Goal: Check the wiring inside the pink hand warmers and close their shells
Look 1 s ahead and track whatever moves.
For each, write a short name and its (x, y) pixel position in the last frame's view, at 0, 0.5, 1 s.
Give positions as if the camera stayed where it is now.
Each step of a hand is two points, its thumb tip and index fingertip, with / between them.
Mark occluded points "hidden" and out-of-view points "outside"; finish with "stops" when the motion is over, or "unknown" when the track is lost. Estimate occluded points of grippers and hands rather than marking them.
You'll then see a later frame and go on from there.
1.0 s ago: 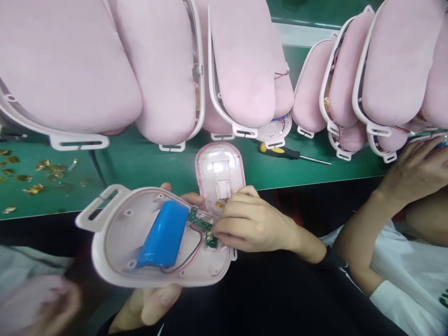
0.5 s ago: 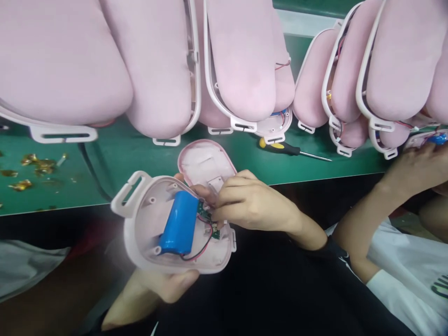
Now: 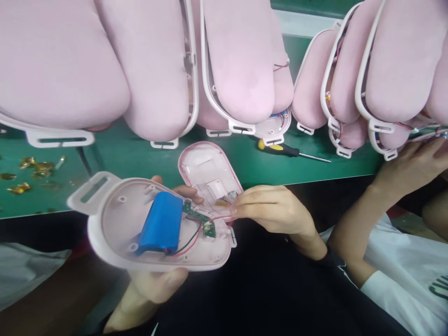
right hand: (241, 213)/(228, 219) (233, 226)/(221, 225) (219, 229)/(214, 229)

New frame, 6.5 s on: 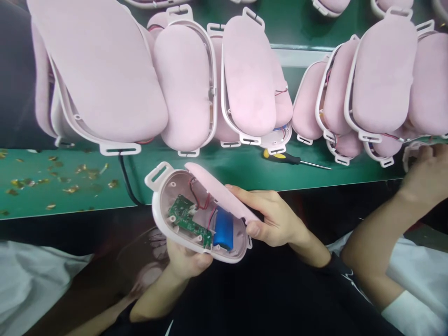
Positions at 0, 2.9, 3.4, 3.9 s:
pink hand warmer with white shell: (203, 215) (195, 230) (168, 233) (227, 192)
left hand: (210, 252)/(201, 217) (161, 239)/(188, 220) (96, 269)/(165, 235) unknown
right hand: (246, 234)/(222, 187) (219, 237)/(216, 211) (271, 234)/(264, 200) (258, 209)/(257, 197)

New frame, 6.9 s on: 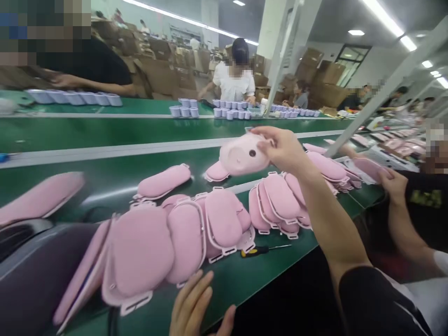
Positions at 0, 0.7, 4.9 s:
pink hand warmer with white shell: (245, 154) (289, 155) (289, 155)
left hand: (223, 290)/(214, 283) outside unknown
right hand: (257, 141)/(247, 129) outside/(208, 274) (213, 318)/(202, 326)

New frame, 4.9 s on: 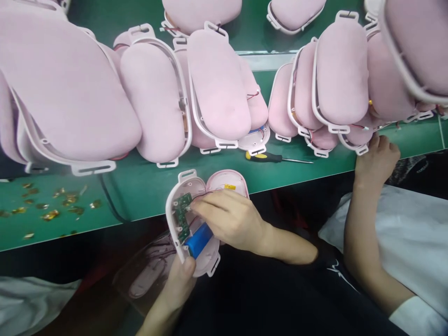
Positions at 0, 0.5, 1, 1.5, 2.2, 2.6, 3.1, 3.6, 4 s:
pink hand warmer with white shell: hidden hidden hidden (200, 226) (202, 217) (199, 231) (206, 223) (225, 225) (227, 231)
right hand: (200, 208)/(189, 209) (195, 209)/(192, 208) (199, 205)/(200, 206) (198, 205)/(203, 206) (204, 201)/(194, 202) (190, 196)/(170, 198) (240, 217)/(247, 163) (220, 251)/(239, 173) (224, 251)/(232, 176)

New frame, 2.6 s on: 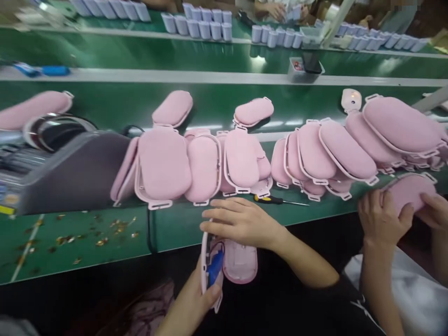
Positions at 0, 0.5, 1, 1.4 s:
pink hand warmer with white shell: (216, 261) (218, 258) (237, 256) (238, 262)
left hand: (216, 280)/(223, 247) (198, 302)/(221, 250) (235, 304)/(238, 242) (241, 310)/(239, 242)
right hand: (215, 228)/(202, 229) (251, 246)/(256, 204) (234, 278)/(250, 211) (238, 278)/(245, 213)

